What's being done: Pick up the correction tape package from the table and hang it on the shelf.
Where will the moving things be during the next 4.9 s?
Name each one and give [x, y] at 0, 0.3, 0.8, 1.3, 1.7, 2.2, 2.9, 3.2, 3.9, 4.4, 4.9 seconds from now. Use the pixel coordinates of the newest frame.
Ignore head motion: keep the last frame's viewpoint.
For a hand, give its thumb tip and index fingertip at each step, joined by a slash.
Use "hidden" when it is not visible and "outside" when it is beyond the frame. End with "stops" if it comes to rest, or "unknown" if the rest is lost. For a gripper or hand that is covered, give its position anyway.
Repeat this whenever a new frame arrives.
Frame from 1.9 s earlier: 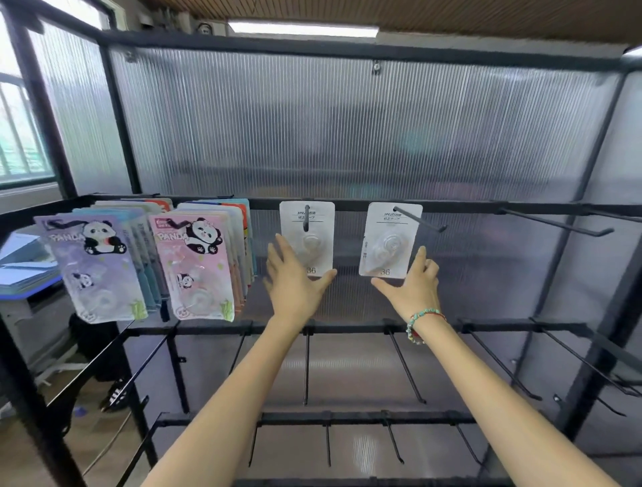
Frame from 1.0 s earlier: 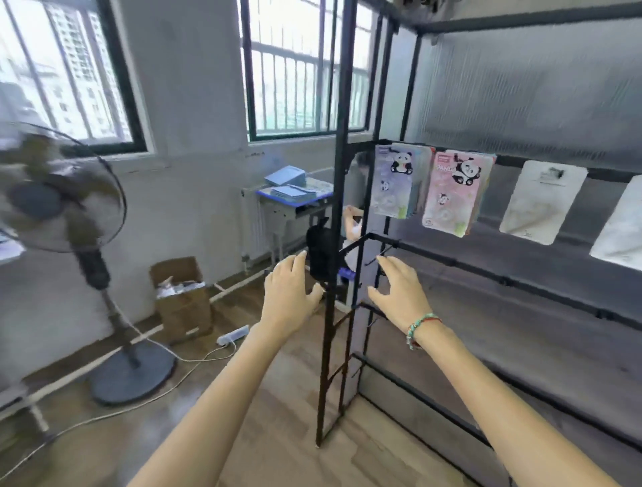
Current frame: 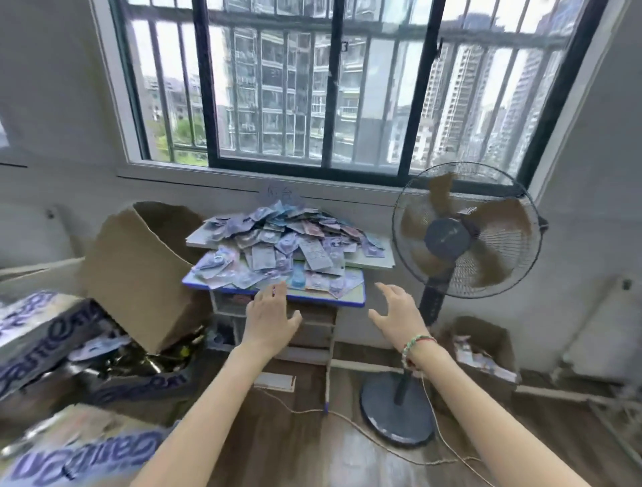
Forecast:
white correction tape package: hidden hidden [310, 212] [310, 212] [310, 212] [310, 212] [310, 212] [314, 211] [308, 213] [305, 206] [297, 203]
left hand: [297, 308]/[283, 279] [284, 258]/[270, 239] [285, 229]/[275, 216] [291, 209]/[282, 199] [307, 206]/[295, 199] [322, 207]/[305, 202] [320, 211]/[303, 200] [319, 211]/[302, 201] [320, 213]/[298, 209] [315, 209]/[291, 197] [309, 208]/[282, 194]
right hand: [370, 310]/[378, 282] [342, 254]/[348, 236] [335, 238]/[339, 228] [330, 223]/[335, 218] [339, 219]/[344, 215] [337, 216]/[342, 213] [328, 211]/[326, 209] [330, 204]/[330, 205] [322, 218]/[329, 213] [319, 209]/[333, 198] [320, 209]/[348, 198]

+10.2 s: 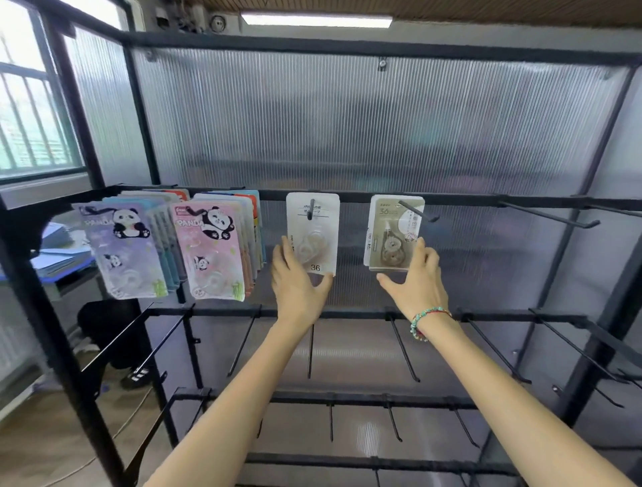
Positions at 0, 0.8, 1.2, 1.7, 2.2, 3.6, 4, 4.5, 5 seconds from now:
left hand: [329, 271]/[280, 235] outside unknown
right hand: [379, 273]/[423, 236] outside unknown

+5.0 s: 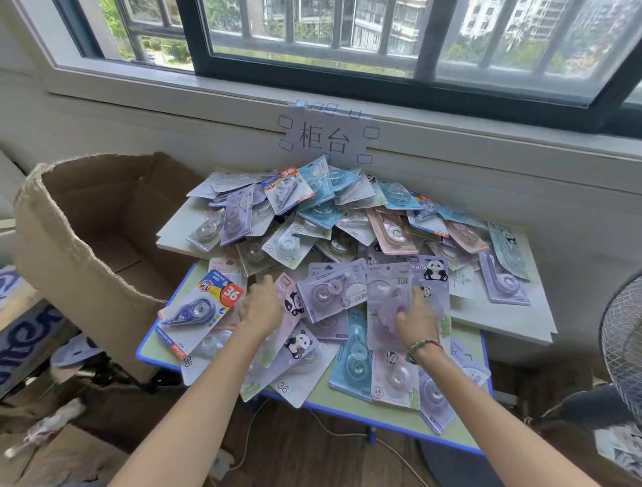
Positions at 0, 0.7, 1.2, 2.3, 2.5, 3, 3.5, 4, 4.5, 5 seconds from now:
pink panda correction tape package: [282, 311] [278, 322] [263, 313] [526, 440] outside hidden hidden hidden hidden hidden
lilac 30m correction tape package: [389, 304] [386, 305] [396, 296] outside hidden hidden hidden hidden hidden hidden
left hand: [274, 293]/[267, 284] [295, 339]/[254, 304] [289, 323]/[231, 294] outside/[487, 358] outside unknown
right hand: [403, 312]/[415, 284] [358, 322]/[408, 288] [368, 318]/[425, 280] outside unknown

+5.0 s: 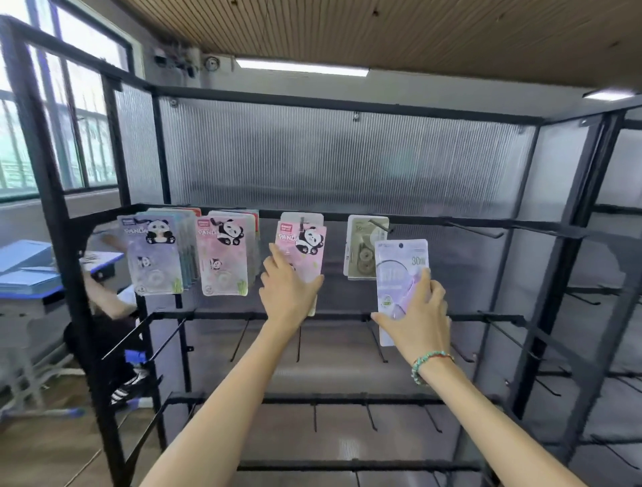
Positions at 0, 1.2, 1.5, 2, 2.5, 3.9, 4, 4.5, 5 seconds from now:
pink panda correction tape package: [300, 261] [300, 250] stops
lilac 30m correction tape package: [402, 288] [375, 257] [372, 253] stops
left hand: [323, 274]/[269, 244] [322, 260]/[275, 235] [322, 256]/[277, 233] [321, 266]/[277, 241] [279, 332]/[252, 302] unknown
right hand: [372, 316]/[418, 270] [350, 276]/[396, 236] [347, 273]/[389, 235] [349, 274]/[391, 250] [310, 328]/[316, 291] unknown

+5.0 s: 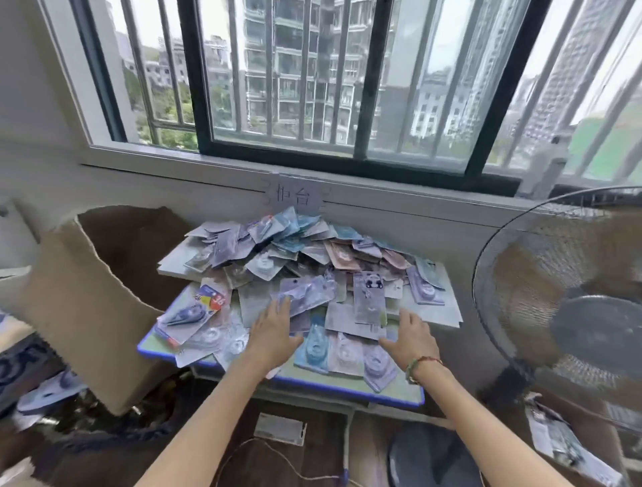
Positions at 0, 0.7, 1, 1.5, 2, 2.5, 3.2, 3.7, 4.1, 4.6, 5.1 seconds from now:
purple correction tape package with round label: [307, 294] [307, 294] [306, 292] [309, 288] [346, 288] [505, 389] hidden hidden hidden hidden hidden
purple panda correction tape package: [369, 298] [369, 298] [367, 294] [371, 286] [424, 304] outside hidden hidden hidden hidden hidden
left hand: [302, 330]/[285, 294] [314, 316]/[295, 277] [308, 309]/[294, 277] [316, 306]/[293, 275] [357, 308]/[325, 275] [531, 440]/[476, 339] unknown
right hand: [378, 334]/[400, 308] [347, 302]/[387, 285] [348, 299]/[384, 282] [353, 295]/[390, 273] [391, 312]/[455, 295] outside unknown

